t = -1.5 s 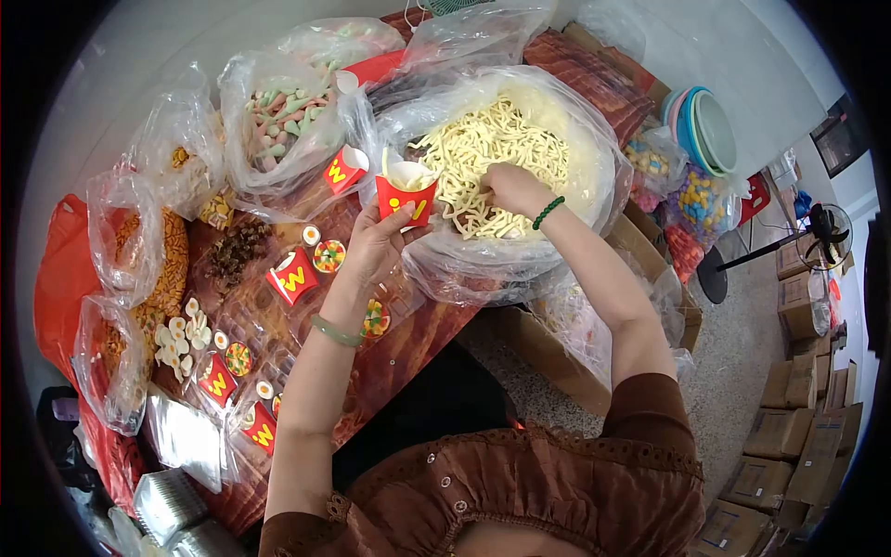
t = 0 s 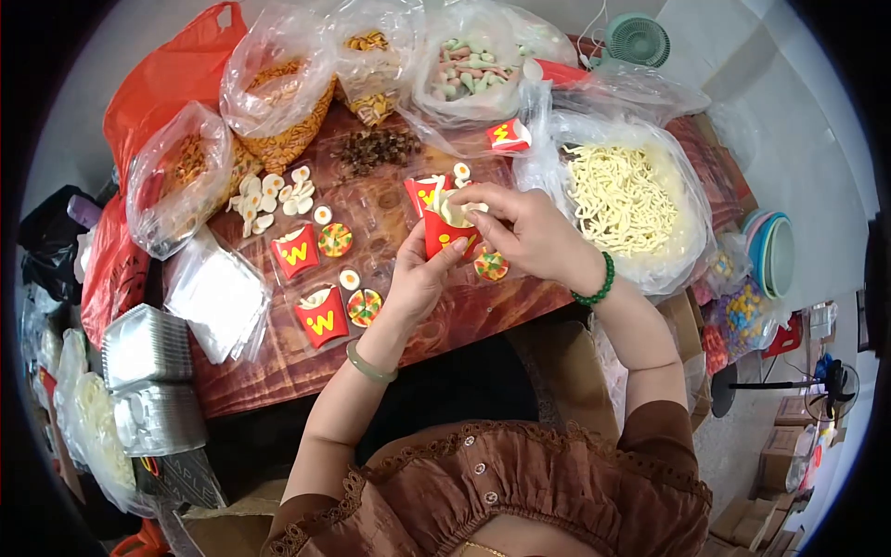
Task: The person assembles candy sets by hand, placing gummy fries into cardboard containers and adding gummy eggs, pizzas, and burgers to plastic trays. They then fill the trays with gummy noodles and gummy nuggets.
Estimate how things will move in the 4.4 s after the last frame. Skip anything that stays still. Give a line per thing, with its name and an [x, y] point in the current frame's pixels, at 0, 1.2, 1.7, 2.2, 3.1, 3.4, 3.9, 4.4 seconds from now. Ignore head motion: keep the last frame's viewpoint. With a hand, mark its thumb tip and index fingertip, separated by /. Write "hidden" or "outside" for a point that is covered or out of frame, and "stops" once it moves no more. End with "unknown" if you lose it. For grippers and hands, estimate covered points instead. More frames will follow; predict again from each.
red cardboard fries carton: [450, 230] [385, 264] [372, 260] [367, 268] [321, 283] [308, 291] [288, 286] [434, 252]
left hand: [459, 238]/[455, 209] [394, 267]/[385, 236] [370, 271]/[362, 235] [359, 279]/[357, 241] [295, 290]/[328, 251] [289, 289]/[327, 246] [291, 300]/[283, 272] [411, 299]/[376, 250]
right hand: [474, 218]/[462, 205] [377, 241]/[371, 230] [381, 228]/[371, 220] [374, 253]/[368, 245] [350, 250]/[326, 234] [335, 251]/[319, 240] [319, 280]/[313, 268] [448, 244]/[449, 238]

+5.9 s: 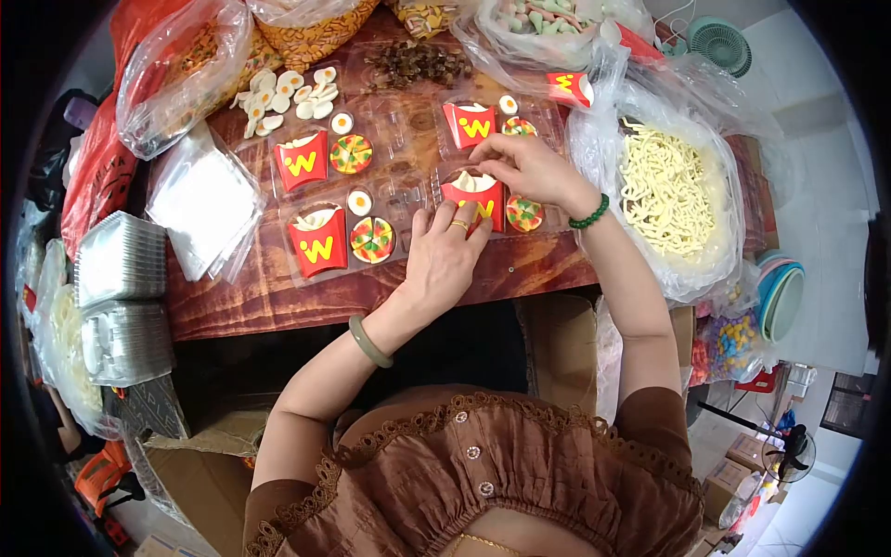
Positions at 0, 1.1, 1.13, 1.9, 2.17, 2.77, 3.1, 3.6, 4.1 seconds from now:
left hand: [468, 244]/[483, 221] [424, 97]/[433, 67] [409, 92]/[415, 63] [241, 89]/[235, 64] [214, 88]/[208, 63] [251, 9]/outside outside outside outside
right hand: [480, 167]/[472, 161] [571, 76]/[563, 69] [566, 77]/[558, 69] [441, 83]/[433, 81] [409, 92]/[404, 90] [402, 86]/[396, 85] [468, 93]/[458, 87] [500, 109]/[491, 104] [436, 49]/[427, 44]

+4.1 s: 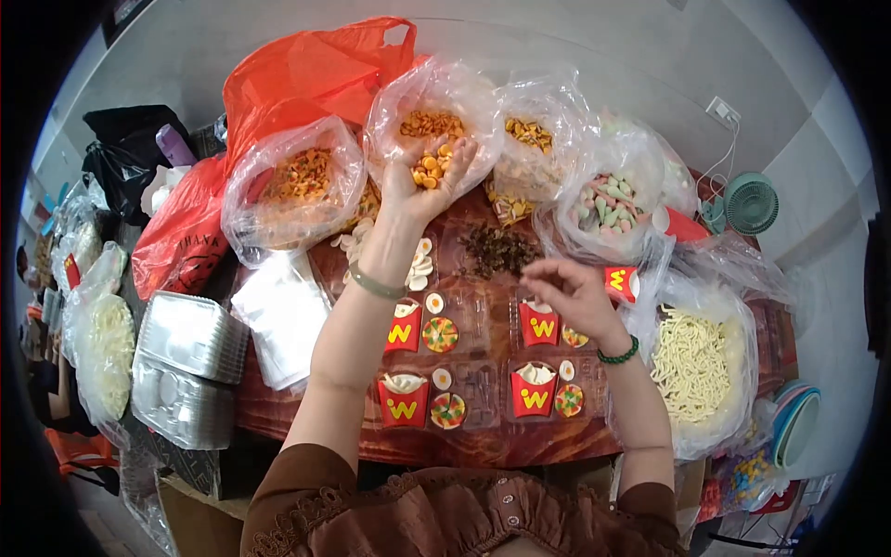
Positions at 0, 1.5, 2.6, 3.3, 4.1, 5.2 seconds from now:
handful of orange gummy burgers: [432, 167] [407, 377] [433, 441] [526, 409] [550, 385] [513, 231]
small orange gummy burger: hidden hidden hidden hidden [559, 377] [584, 365]
left hand: [424, 146]/[445, 138] [395, 349]/[427, 339] [428, 415]/[453, 408] [537, 381]/[554, 381] [559, 355]/[575, 351] [519, 207]/[524, 209]
right hand: [532, 288]/[525, 278] [454, 297]/[458, 291] [467, 379]/[468, 371] [588, 321]/[594, 318] [569, 387]/[569, 375] [588, 364]/[591, 360]

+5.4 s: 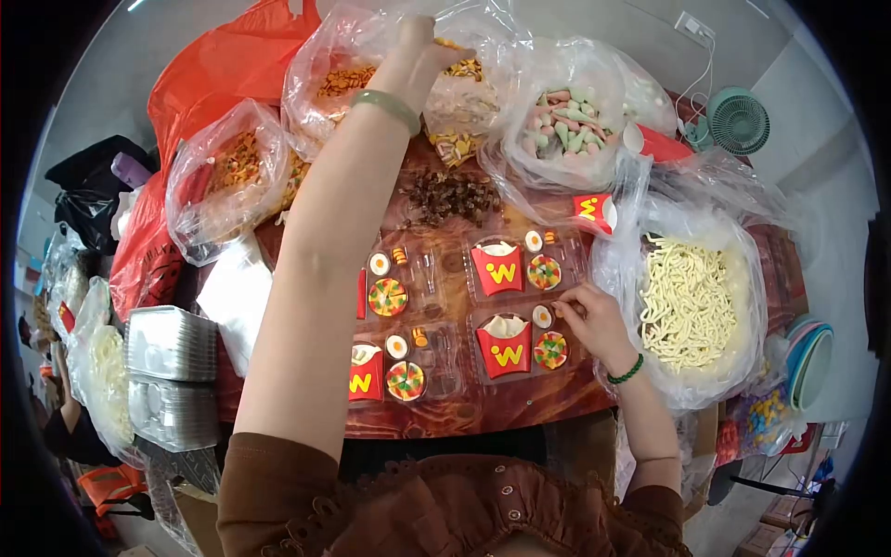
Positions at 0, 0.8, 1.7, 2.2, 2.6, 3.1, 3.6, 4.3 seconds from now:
handful of yellow gummy hot dogs: hidden hidden [435, 53] [475, 87] [500, 309] [511, 371] [512, 364] [520, 395]
small gummy hot dog: hidden hidden hidden hidden [524, 310] [572, 255] [567, 253] [560, 251]
left hand: [434, 19]/[441, 26] [343, 62]/[344, 47] [451, 47]/[449, 49] [465, 70]/[479, 67] [503, 280]/[520, 279] [519, 342]/[538, 341] [515, 329]/[536, 331] [526, 359]/[551, 368]
right hand: [563, 305]/[567, 301] [558, 267]/[562, 260] [599, 329]/[600, 319] [587, 310]/[588, 298] [540, 318]/[537, 303] [573, 258]/[578, 254] [556, 275]/[555, 265] [582, 339]/[584, 331]

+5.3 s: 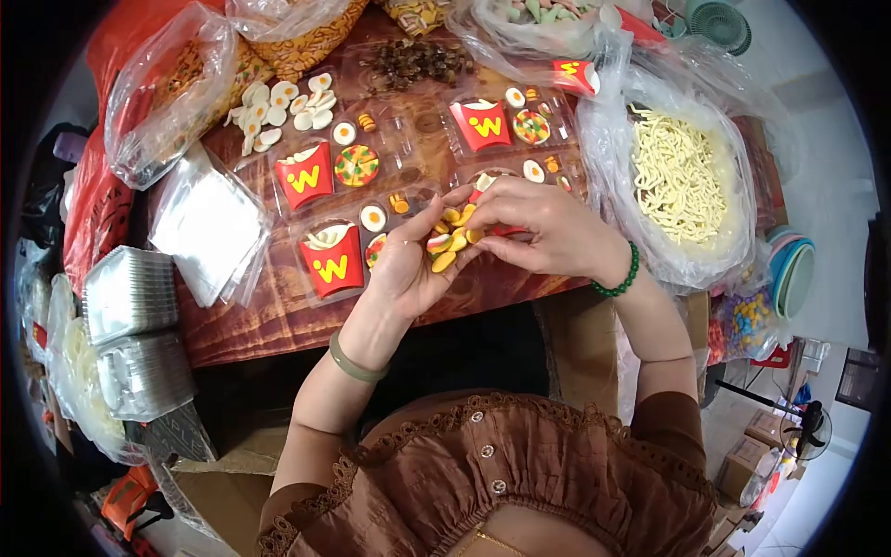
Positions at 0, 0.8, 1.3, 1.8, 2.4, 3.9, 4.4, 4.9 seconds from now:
handful of yellow gummy hot dogs: [451, 237] [354, 222] [330, 223] [335, 234] [351, 247] [392, 283] stops
small gummy hot dog: [473, 234] [393, 167] [376, 133] [382, 135] stops
small gummy hot dog: hidden hidden hidden hidden [370, 208] hidden hidden [410, 224]
left hand: [428, 196]/[465, 190] [329, 194]/[358, 175] [304, 197]/[331, 174] [308, 205]/[335, 181] [322, 219]/[351, 194] [355, 236]/[394, 229] [386, 236]/[416, 225] [411, 260]/[428, 251]
right hand: [489, 246]/[476, 228] [396, 168]/[399, 159] [369, 133]/[384, 129] [381, 136]/[388, 130] [373, 206]/[371, 196] [393, 254]/[389, 247] [411, 234]/[409, 225] [428, 233]/[422, 229]

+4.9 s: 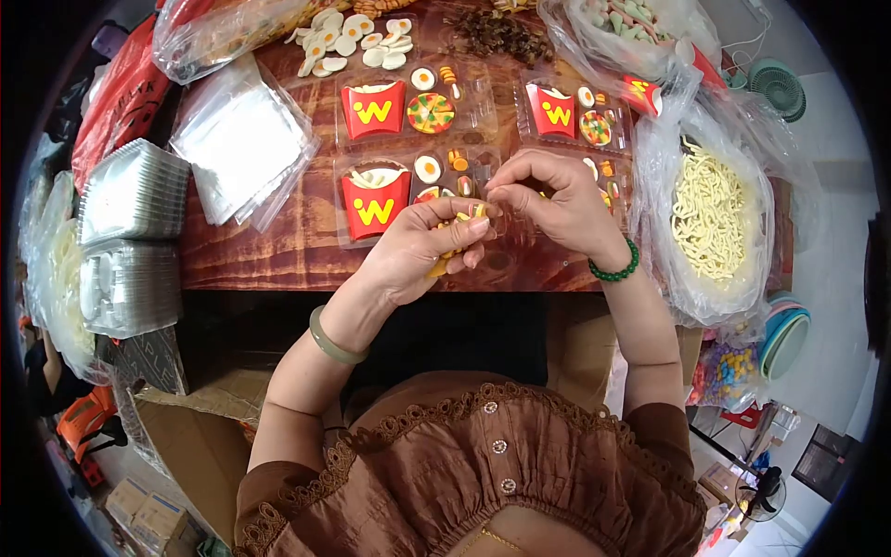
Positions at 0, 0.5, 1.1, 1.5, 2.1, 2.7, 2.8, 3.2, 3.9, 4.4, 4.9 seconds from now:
handful of yellow gummy hot dogs: [454, 237] [463, 238] [498, 232] [567, 201] outside hidden hidden hidden hidden hidden hidden
handful of brown cola gummies: hidden hidden hidden hidden hidden hidden hidden [508, 25] [493, 10] [493, 218] [452, 254]
single brown cola gummy: hidden hidden hidden hidden hidden hidden hidden hidden hidden [513, 192] [455, 222]
left hand: [476, 217]/[491, 213] [460, 181]/[501, 210] [517, 183]/[538, 193] [593, 175]/[599, 177] outside outside [533, 9]/outside [513, 44]/[521, 27] outside [480, 171]/[506, 179] [436, 221]/[455, 209]
right hand: [501, 195]/[496, 189] [515, 208]/[497, 197] [548, 204]/[548, 197] [627, 177]/[630, 170] [661, 373]/[669, 370] [667, 358]/[667, 357] [681, 336]/[683, 330] [662, 319]/[665, 307] [655, 306]/[657, 293] [529, 205]/[526, 179] [469, 219]/[462, 209]

